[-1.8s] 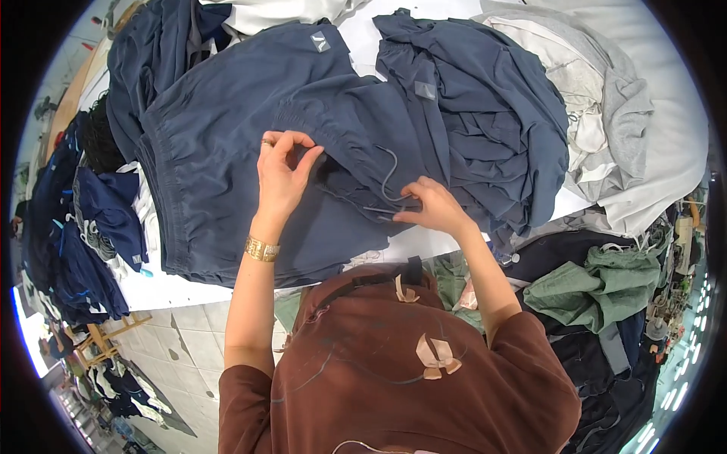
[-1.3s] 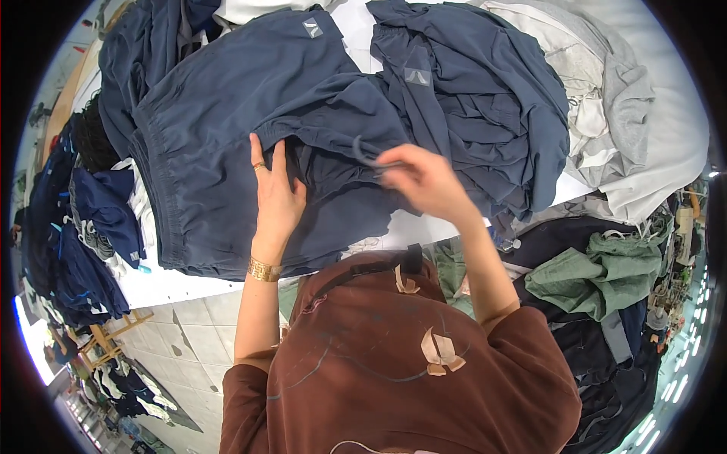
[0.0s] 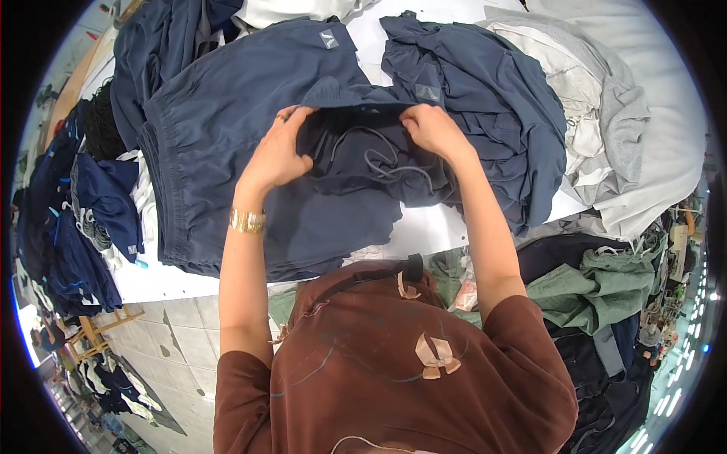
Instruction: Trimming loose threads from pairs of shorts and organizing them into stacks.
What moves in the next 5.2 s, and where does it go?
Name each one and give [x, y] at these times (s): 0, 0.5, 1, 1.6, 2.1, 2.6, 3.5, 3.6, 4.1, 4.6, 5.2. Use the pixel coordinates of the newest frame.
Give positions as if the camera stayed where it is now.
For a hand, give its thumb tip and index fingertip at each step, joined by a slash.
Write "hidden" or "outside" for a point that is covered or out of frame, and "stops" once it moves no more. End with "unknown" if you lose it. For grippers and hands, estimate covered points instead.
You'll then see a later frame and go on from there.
slate blue drawstring shorts: [369, 148] [371, 141] [370, 139] [386, 145] [347, 124] [366, 138] [359, 149] [360, 149] [363, 152] [367, 151] [372, 139]
small metal thread snips: hidden hidden hidden hidden [414, 189] [431, 219] [372, 127] [373, 127] [378, 125] [384, 124] [435, 108]
left hand: [300, 155]/[310, 106] [305, 138]/[312, 86] [304, 140]/[312, 87] [344, 119]/[346, 84] [283, 35]/[293, 37] [318, 112]/[322, 102] [339, 129]/[344, 124] [341, 130]/[346, 126] [348, 137]/[350, 132] [353, 141]/[351, 134] [334, 129]/[342, 119]
right hand: [404, 123]/[401, 118] [407, 174]/[426, 168] [396, 148]/[388, 133] [383, 117]/[383, 106] [424, 199]/[425, 195] [437, 221]/[437, 212] [363, 140]/[380, 128] [365, 141]/[381, 128] unknown

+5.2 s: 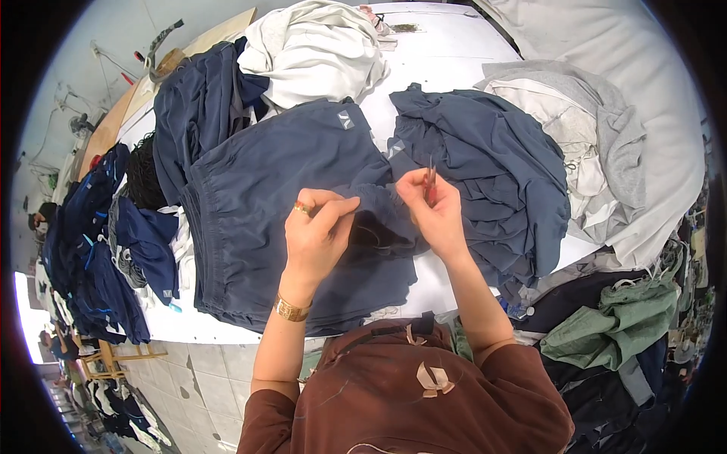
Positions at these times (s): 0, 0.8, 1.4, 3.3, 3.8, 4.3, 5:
slate blue drawstring shorts: [381, 216] [388, 214] [401, 219] [349, 136] [323, 79] [294, 227] [290, 198]
small metal thread snips: [431, 185] [436, 223] [405, 221] [443, 276] stops
left hand: [349, 208]/[354, 201] [356, 204]/[355, 197] [376, 210]/[368, 205] [242, 102]/[217, 104] [158, 76]/[165, 39] [260, 241]/[237, 235] [236, 277]/[209, 265]
right hand: [400, 187]/[401, 195] [416, 221]/[422, 222] [399, 234]/[410, 228] [468, 50]/[472, 29] outside [286, 22]/[261, 20] [187, 207]/[175, 196]

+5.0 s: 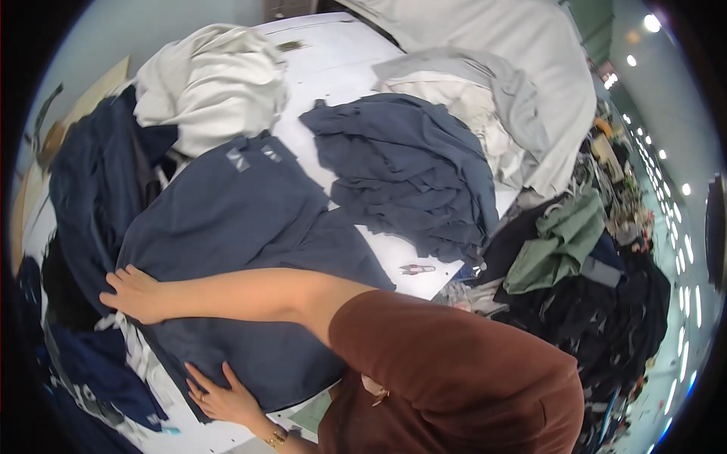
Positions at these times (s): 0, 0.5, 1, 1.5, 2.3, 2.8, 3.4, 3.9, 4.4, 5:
slate blue drawstring shorts: [250, 255] [229, 290] stops
slate blue drawstring shorts: [403, 148] [419, 143] [404, 170] [381, 200] [339, 247] [363, 254] [359, 264] [344, 253] [357, 266] [352, 270]
left hand: [221, 366]/[186, 366] [204, 347]/[170, 349] [301, 300]/[276, 282] [336, 281]/[327, 269] [322, 275]/[301, 264] [345, 284]/[343, 281] [328, 293]/[328, 318] [312, 302]/[306, 317] [316, 304]/[307, 300] [317, 306]/[308, 304]
right hand: [128, 308]/[111, 300] [460, 168]/[473, 157] [373, 191]/[373, 170] [398, 206]/[406, 201] [377, 256]/[379, 246] [336, 225]/[327, 231] [291, 244]/[275, 244] [355, 200]/[348, 182] [314, 254]/[298, 261] [320, 251]/[309, 255]

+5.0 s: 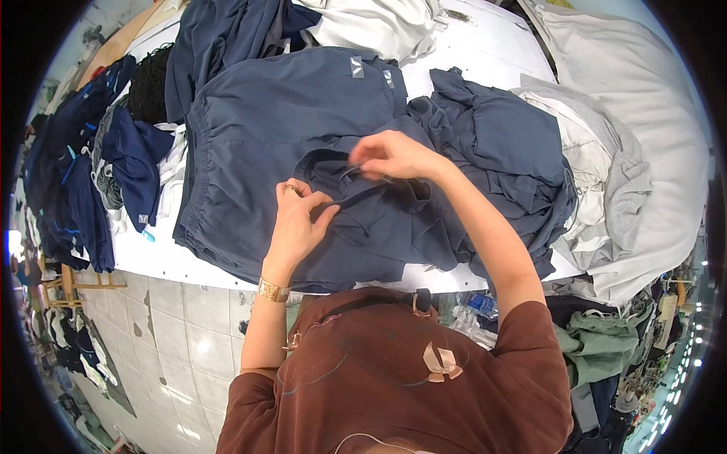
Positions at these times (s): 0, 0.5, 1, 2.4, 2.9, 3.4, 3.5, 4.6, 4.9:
slate blue drawstring shorts: [384, 202] [384, 191] [388, 101] [308, 168] [254, 158] stops
slate blue drawstring shorts: hidden hidden hidden [512, 180] [529, 199] [537, 128] [537, 112] [411, 158] [399, 159]
left hand: [333, 210]/[327, 202] [329, 208]/[323, 200] [254, 90]/[237, 90] [187, 222]/[179, 215] [267, 151]/[256, 128] [295, 109]/[301, 73] [253, 118]/[273, 83] [331, 135]/[358, 107] [306, 131]/[335, 97]
right hand: [369, 169]/[358, 166] [434, 193]/[423, 186] [558, 37]/[575, 29] [383, 100]/[390, 81] [608, 156]/[614, 159] unknown

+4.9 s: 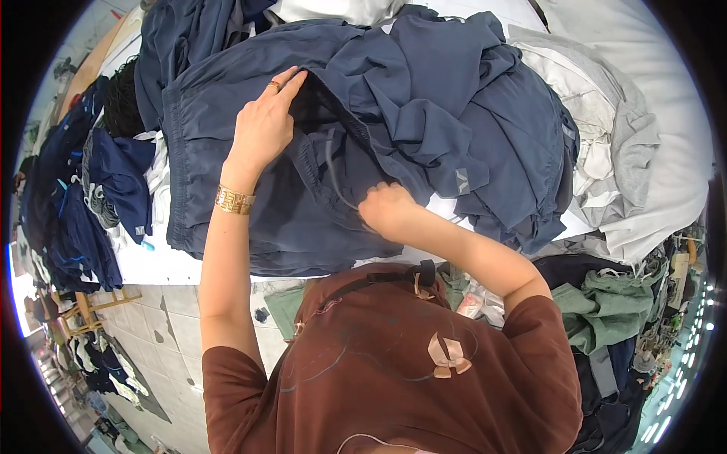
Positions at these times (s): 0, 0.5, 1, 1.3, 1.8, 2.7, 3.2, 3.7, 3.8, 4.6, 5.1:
slate blue drawstring shorts: [381, 125] [395, 63] hidden hidden hidden [376, 106] [373, 135] [406, 113] [288, 129] [151, 189] [171, 175]
left hand: [278, 112]/[302, 71] [227, 22]/[244, 21] unknown
right hand: [379, 216]/[376, 210] [491, 79]/[493, 54] unknown

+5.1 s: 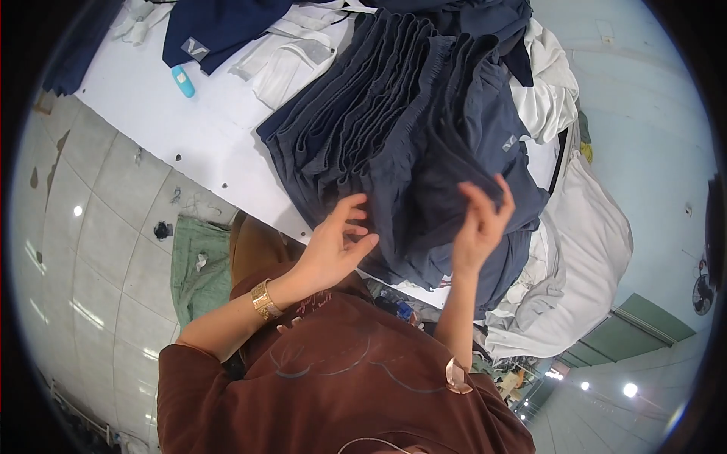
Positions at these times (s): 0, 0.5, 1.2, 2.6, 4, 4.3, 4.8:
slate blue drawstring shorts: [494, 176] [494, 174] [493, 171] [489, 178] [487, 190] stops
left hand: [374, 240]/[366, 200] [387, 256]/[375, 202] [377, 255]/[364, 196] [376, 259]/[360, 202] [374, 248]/[368, 207] [363, 237]/[357, 210] [344, 210]/[330, 175]
right hand: [473, 201]/[473, 182] [437, 189]/[443, 188] [428, 201]/[439, 193] [422, 194]/[472, 169] [384, 196]/[387, 190] [378, 197]/[383, 195] [366, 196]/[346, 173]

